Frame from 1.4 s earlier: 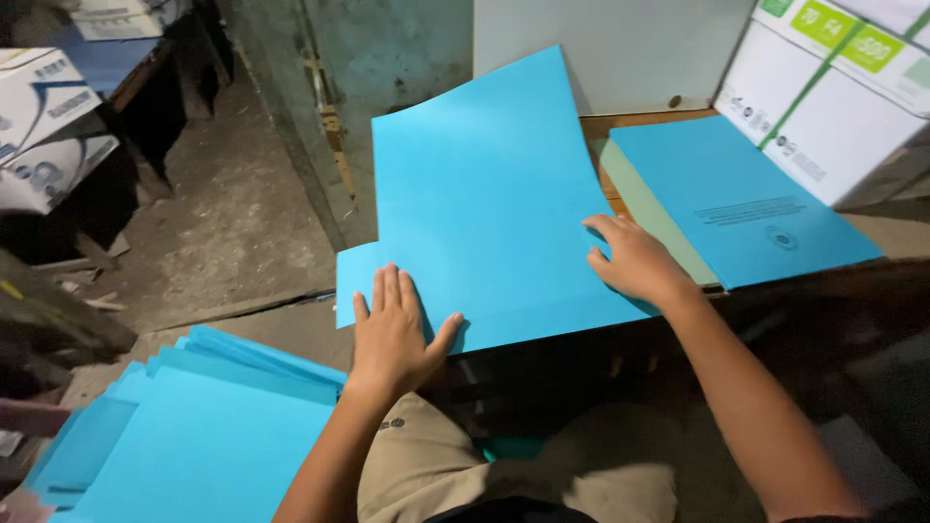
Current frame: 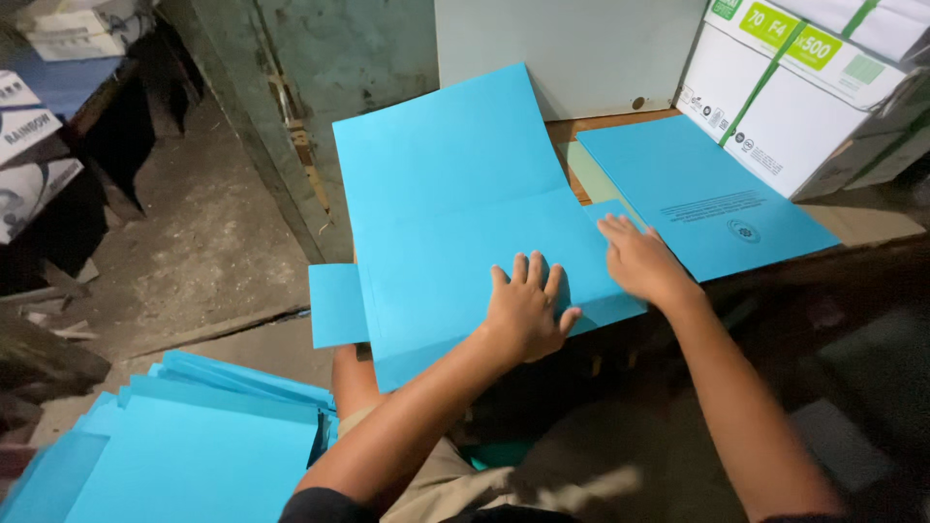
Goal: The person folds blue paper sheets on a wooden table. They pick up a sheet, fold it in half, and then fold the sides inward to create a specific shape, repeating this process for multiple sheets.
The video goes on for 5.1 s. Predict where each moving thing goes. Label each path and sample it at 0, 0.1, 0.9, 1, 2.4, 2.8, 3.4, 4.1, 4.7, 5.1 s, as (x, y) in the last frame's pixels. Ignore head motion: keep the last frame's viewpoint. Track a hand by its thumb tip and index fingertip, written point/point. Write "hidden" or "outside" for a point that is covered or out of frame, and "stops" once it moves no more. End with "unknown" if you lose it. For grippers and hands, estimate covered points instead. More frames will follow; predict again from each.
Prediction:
blue paper folder sheet with side flaps: (458, 225) (456, 221) (469, 225) (467, 226) (462, 214) (454, 194) (454, 196) (449, 197) (464, 199) (459, 204)
left hand: (581, 308)/(557, 269) (588, 301)/(562, 263) (596, 254)/(591, 224) (596, 255)/(590, 224) (527, 277)/(524, 252) (513, 250)/(508, 225) (515, 332)/(499, 289) (477, 340)/(491, 301) (483, 362)/(485, 309) (433, 369)/(429, 317)
right hand: (620, 248)/(595, 222) (618, 269)/(606, 244) (613, 245)/(597, 226) (611, 238)/(592, 223) (553, 275)/(589, 245) (549, 248)/(554, 235) (578, 303)/(572, 285) (495, 342)/(500, 290) (484, 347)/(497, 302) (573, 318)/(585, 278)

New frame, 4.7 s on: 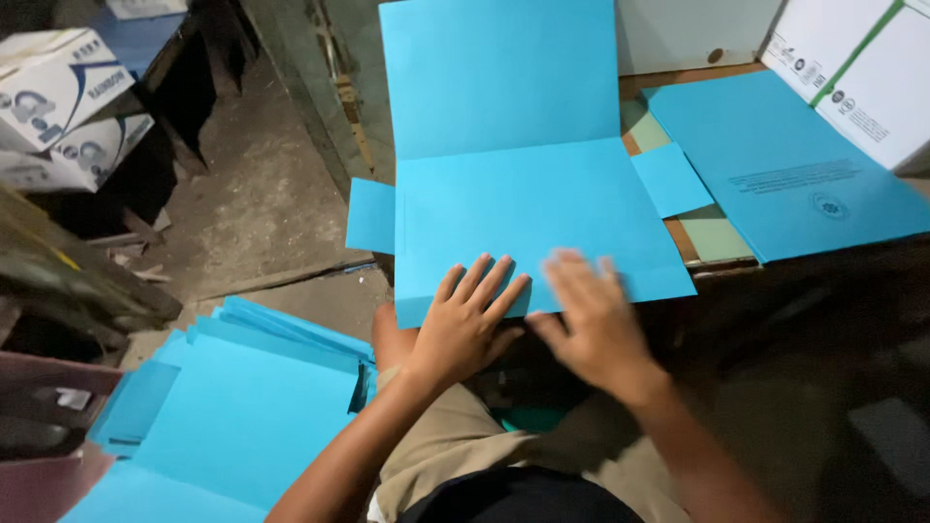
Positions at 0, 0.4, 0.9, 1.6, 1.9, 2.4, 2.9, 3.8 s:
blue paper folder sheet with side flaps: (511, 160) (506, 165) (514, 184) (526, 197) (524, 193) (614, 308) (583, 285) (370, 373)
left hand: (523, 330)/(528, 276) (472, 333)/(470, 281) (482, 356)/(499, 334) (410, 356)/(417, 354) (415, 321)/(370, 286) (361, 316)/(325, 281) (362, 241)/(377, 248) (202, 479)/(169, 505)
right hand: (525, 315)/(541, 270) (622, 291)/(637, 249) (693, 320)/(712, 290) (687, 345)/(745, 322) (600, 340)/(622, 310) (813, 371)/(809, 319) (774, 318)/(774, 280) (521, 254)/(515, 223)

